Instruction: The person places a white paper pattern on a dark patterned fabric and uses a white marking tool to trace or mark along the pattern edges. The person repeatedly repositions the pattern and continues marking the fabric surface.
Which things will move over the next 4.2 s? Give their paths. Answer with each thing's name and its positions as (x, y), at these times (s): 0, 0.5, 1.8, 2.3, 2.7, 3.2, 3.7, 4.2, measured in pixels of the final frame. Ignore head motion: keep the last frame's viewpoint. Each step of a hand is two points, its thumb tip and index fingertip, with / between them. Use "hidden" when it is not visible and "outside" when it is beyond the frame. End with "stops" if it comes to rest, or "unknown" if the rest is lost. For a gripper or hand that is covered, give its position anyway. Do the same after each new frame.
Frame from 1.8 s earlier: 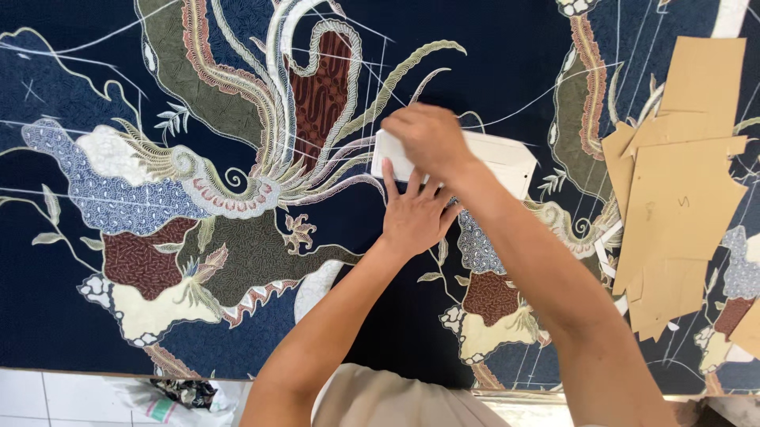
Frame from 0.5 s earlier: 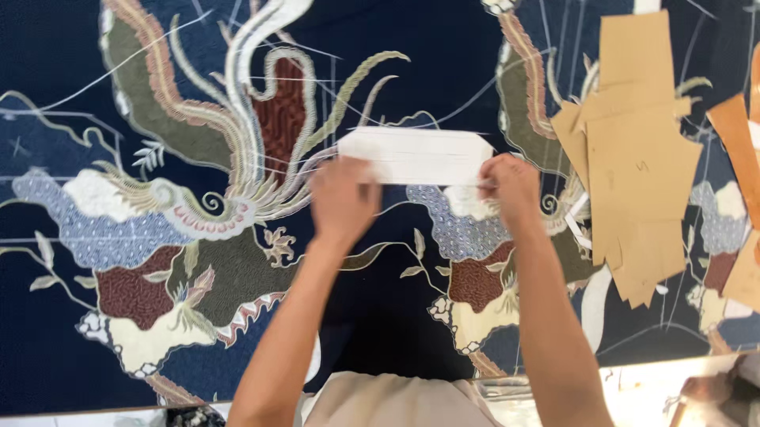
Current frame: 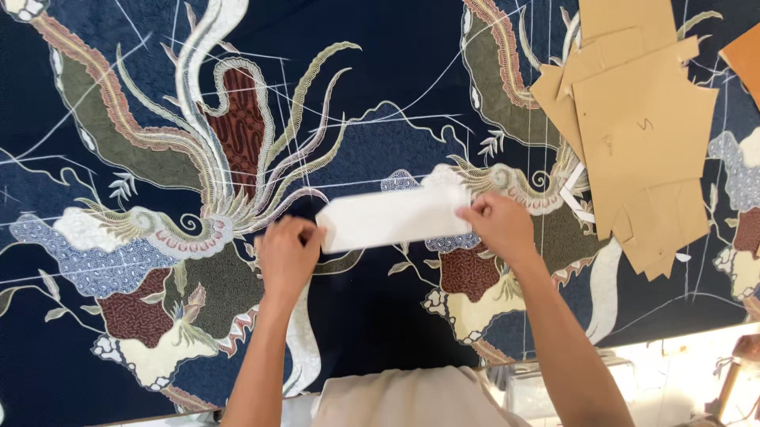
left hand: (322, 229)/(313, 235) (323, 230)/(314, 234) (323, 228)/(313, 235) (324, 228)/(315, 232) (324, 228)/(315, 232) (324, 227)/(310, 223) (322, 228)/(311, 223) (363, 233)/(362, 213)
right hand: (458, 211)/(475, 217) (459, 209)/(468, 211) (459, 206)/(468, 212) (460, 207)/(471, 211) (459, 206)/(470, 212) (457, 206)/(469, 209) (459, 206)/(468, 211) (474, 206)/(484, 198)

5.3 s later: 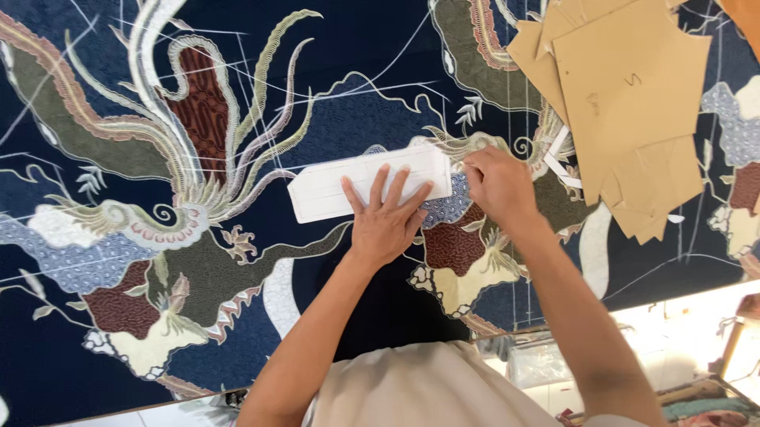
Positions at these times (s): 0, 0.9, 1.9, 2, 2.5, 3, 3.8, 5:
small white marking chalk: hidden hidden hidden hidden hidden (336, 179) (284, 172) (453, 281)
left hand: (426, 213)/(430, 187) (365, 201)/(381, 183) (328, 199)/(355, 176) (310, 195)/(345, 174) (304, 182)/(341, 174) (368, 211)/(363, 192) (393, 226)/(375, 183) (338, 204)/(309, 175)
right hand: (467, 167)/(466, 163) (444, 212)/(436, 204) (457, 199)/(441, 192) (426, 205)/(410, 200) (304, 219)/(297, 216) (343, 179)/(335, 174) (288, 175)/(288, 172) (449, 286)/(453, 300)

